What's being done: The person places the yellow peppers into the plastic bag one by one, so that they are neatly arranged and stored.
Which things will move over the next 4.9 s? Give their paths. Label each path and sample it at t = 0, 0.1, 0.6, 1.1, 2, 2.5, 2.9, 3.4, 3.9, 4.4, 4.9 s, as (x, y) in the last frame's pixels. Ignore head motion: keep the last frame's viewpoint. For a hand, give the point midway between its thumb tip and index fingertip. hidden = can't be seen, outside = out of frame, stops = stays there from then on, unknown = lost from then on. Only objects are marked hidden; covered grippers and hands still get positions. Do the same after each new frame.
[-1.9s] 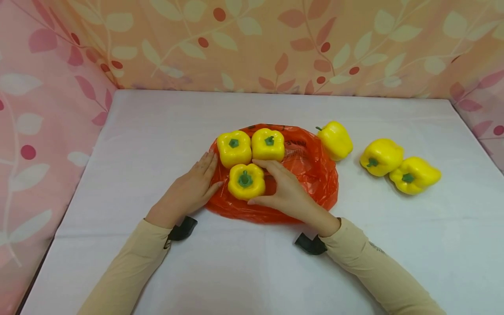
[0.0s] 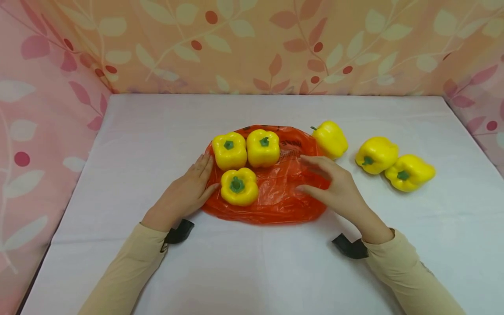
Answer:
yellow bell pepper: (376, 155) (376, 155) (376, 155) (376, 155) (376, 155) (374, 154) (367, 156) (357, 161) (357, 161) (359, 159) (360, 158)
right hand: (299, 175) (303, 174) (337, 163) (374, 147) (385, 147) (381, 151) (376, 150) (370, 153) (373, 150) (374, 150) (367, 154)

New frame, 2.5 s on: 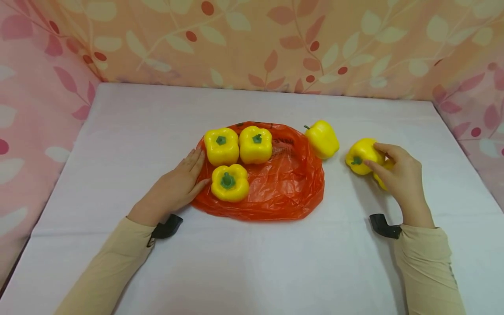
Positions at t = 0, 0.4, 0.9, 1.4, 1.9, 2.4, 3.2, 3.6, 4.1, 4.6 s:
yellow bell pepper: (365, 156) (358, 158) (348, 162) (348, 162) (350, 161) (351, 159) (352, 157) (352, 156) (348, 155) (319, 155)
right hand: (372, 153) (366, 152) (361, 155) (364, 152) (365, 152) (358, 155) (359, 153) (360, 154) (356, 154) (327, 154)

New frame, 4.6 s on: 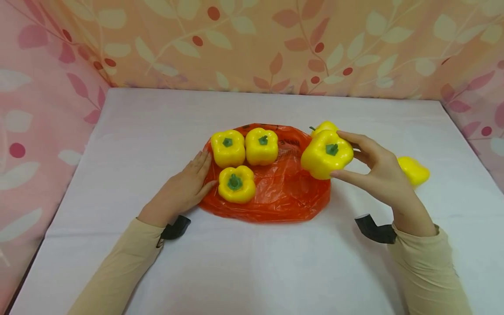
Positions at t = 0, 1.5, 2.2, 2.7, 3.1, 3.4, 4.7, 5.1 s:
yellow bell pepper: (326, 155) (273, 182) (272, 179) (271, 180) (269, 179) (268, 179) (272, 182) (272, 182)
right hand: (334, 154) (276, 181) (280, 177) (282, 177) (280, 178) (278, 178) (290, 168) (313, 147)

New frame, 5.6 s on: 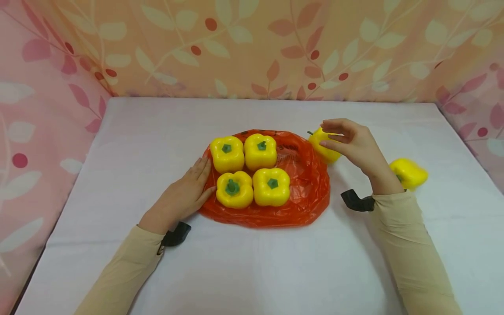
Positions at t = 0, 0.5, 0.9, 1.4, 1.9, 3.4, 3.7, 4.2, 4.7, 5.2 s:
yellow bell pepper: (326, 144) (326, 144) (326, 144) (327, 144) (327, 145) (331, 143) (332, 142) (333, 137) (334, 132) (322, 138)
right hand: (321, 132) (323, 124) (318, 129) (316, 132) (319, 133) (334, 139) (335, 138) (337, 132) (340, 129) (329, 136)

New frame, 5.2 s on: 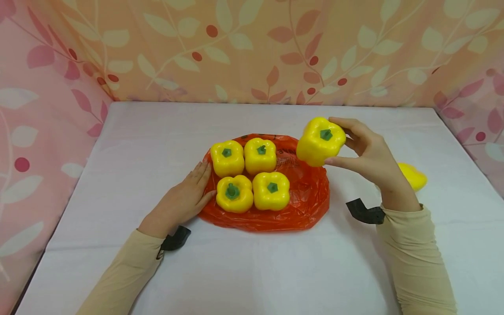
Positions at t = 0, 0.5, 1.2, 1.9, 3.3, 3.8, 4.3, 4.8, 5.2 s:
yellow bell pepper: (320, 142) (301, 154) (294, 159) stops
right hand: (328, 140) (307, 151) (296, 160) (296, 161) (302, 155) (310, 156) (334, 156) (357, 162) (377, 165)

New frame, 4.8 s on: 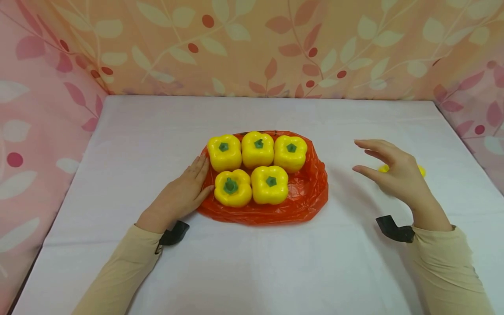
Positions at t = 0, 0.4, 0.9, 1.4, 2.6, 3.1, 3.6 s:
yellow bell pepper: (401, 174) (401, 174) (401, 174) (401, 174) (392, 174) (375, 177) (362, 177)
right hand: (356, 156) (377, 160) (401, 161) (417, 164) (406, 167) (388, 169) (377, 168)

